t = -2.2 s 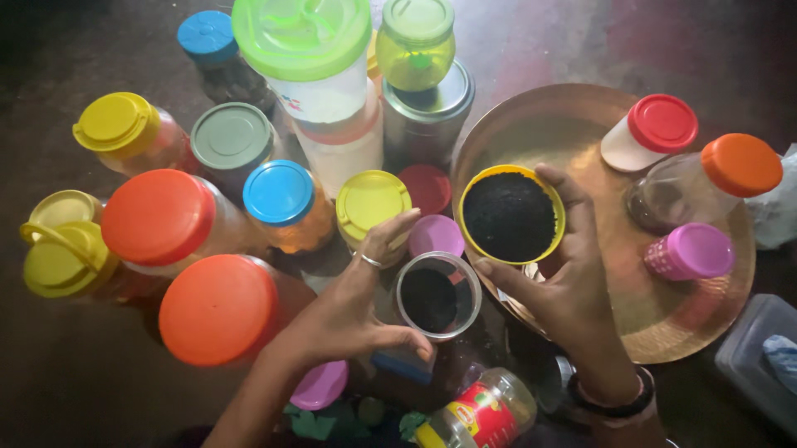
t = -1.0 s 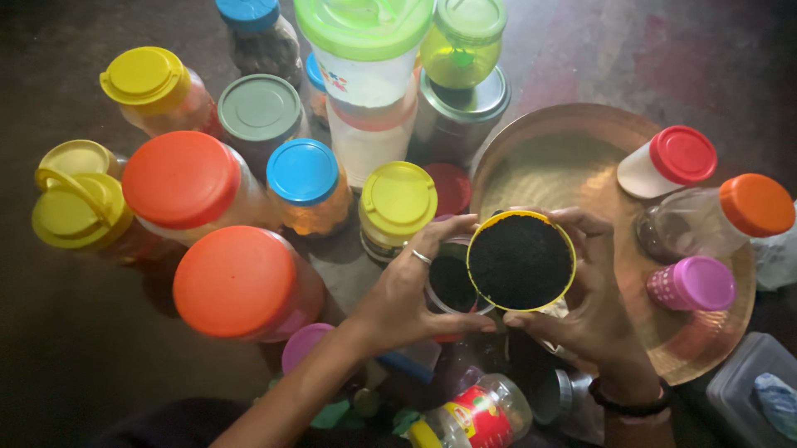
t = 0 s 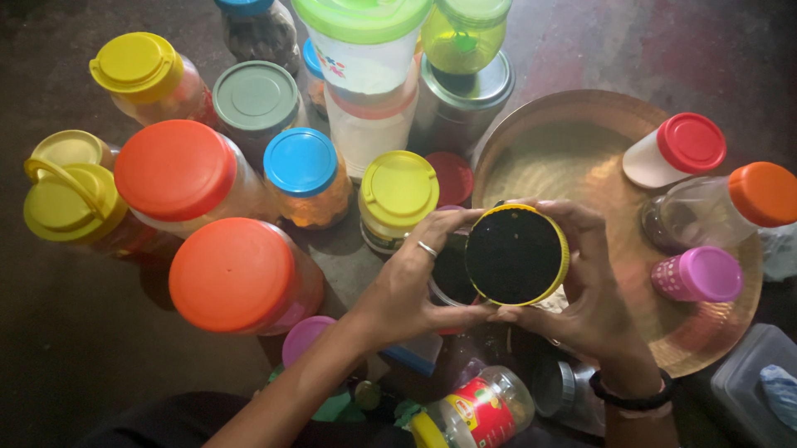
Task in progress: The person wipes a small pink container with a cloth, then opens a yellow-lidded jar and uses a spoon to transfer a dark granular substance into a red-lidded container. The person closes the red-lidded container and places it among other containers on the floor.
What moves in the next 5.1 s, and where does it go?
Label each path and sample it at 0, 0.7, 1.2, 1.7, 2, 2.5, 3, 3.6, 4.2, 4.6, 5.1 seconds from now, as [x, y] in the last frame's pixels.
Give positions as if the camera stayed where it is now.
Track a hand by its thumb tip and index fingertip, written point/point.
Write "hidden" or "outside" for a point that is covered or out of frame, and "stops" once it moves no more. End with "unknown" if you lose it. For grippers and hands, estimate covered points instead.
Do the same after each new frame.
yellow plastic jar lid: [517, 255] [519, 256] [517, 255] [512, 257] [511, 259] [514, 262] [504, 262] [477, 258] [468, 264] [473, 258] [472, 264]
left hand: [490, 314]/[480, 210] [487, 313]/[479, 211] [486, 313]/[478, 209] [482, 312]/[474, 208] [486, 315]/[477, 207] [495, 323]/[481, 210] [487, 321]/[476, 204] [481, 320]/[467, 196] [481, 321]/[474, 214] [473, 317]/[475, 198] [479, 327]/[481, 200]
right hand: [504, 316]/[545, 204] [498, 319]/[538, 206] [496, 319]/[537, 206] [484, 318]/[531, 212] [486, 318]/[530, 216] [491, 326]/[533, 218] [483, 312]/[514, 220] [472, 318]/[494, 231] [438, 319]/[494, 220] [442, 314]/[478, 226] [439, 323]/[477, 228]

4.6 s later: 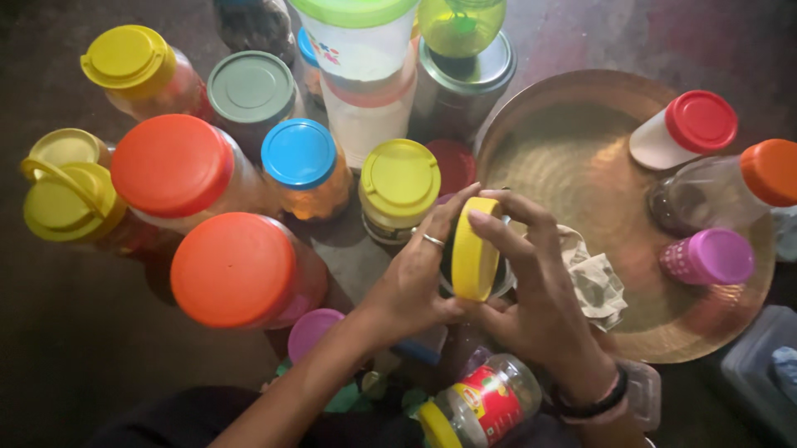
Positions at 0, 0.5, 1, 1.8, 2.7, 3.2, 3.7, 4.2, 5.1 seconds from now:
yellow plastic jar lid: [476, 249] [475, 256] [491, 255] [496, 254] [557, 216] [560, 219] [475, 252] [502, 226] [625, 193]
left hand: [478, 308]/[477, 187] [484, 319]/[483, 190] [471, 310]/[478, 187] [473, 311]/[473, 204] [484, 321]/[472, 218] [489, 322]/[475, 219] [473, 314]/[467, 215] [476, 319]/[467, 208] [466, 219]/[459, 165]
right hand: [446, 307]/[480, 217] [443, 315]/[479, 219] [446, 312]/[502, 213] [462, 311]/[501, 210] [607, 235]/[549, 173] [594, 242]/[536, 180] [446, 311]/[499, 221] [501, 285]/[549, 193] [734, 195]/[585, 164]

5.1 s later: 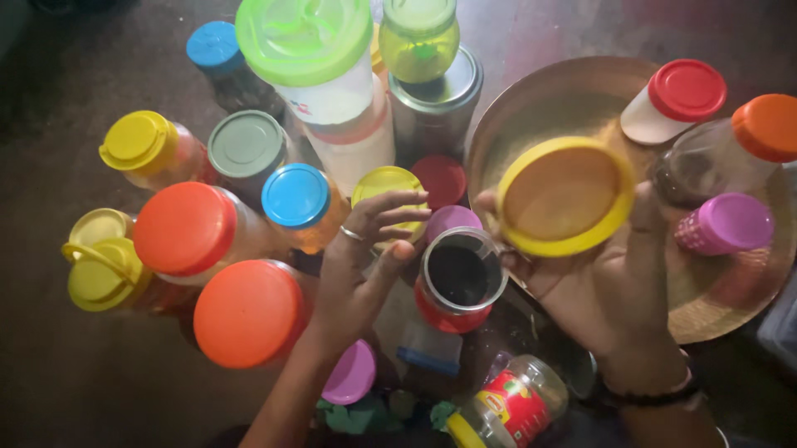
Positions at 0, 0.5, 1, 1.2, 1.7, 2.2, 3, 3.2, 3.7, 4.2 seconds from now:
yellow plastic jar lid: [565, 197] [463, 273] [427, 256] [466, 257] [455, 273] [469, 273] [518, 248] [553, 234] [488, 263] [567, 226]
left hand: [411, 246]/[408, 194] [445, 369]/[443, 193] [445, 315]/[402, 208] [476, 328]/[458, 243] [476, 341]/[403, 213] [450, 365]/[380, 228] [411, 290]/[412, 263] [412, 282]/[411, 264] [405, 279]/[405, 250] [401, 276]/[405, 253]
right hand: [658, 185]/[529, 173] [538, 231]/[460, 254] [536, 212]/[527, 201] [537, 205]/[529, 189] [478, 357]/[511, 222] [451, 334]/[478, 256] [488, 305]/[540, 228] [510, 291]/[580, 200] [478, 312]/[498, 237] [636, 262]/[541, 178]

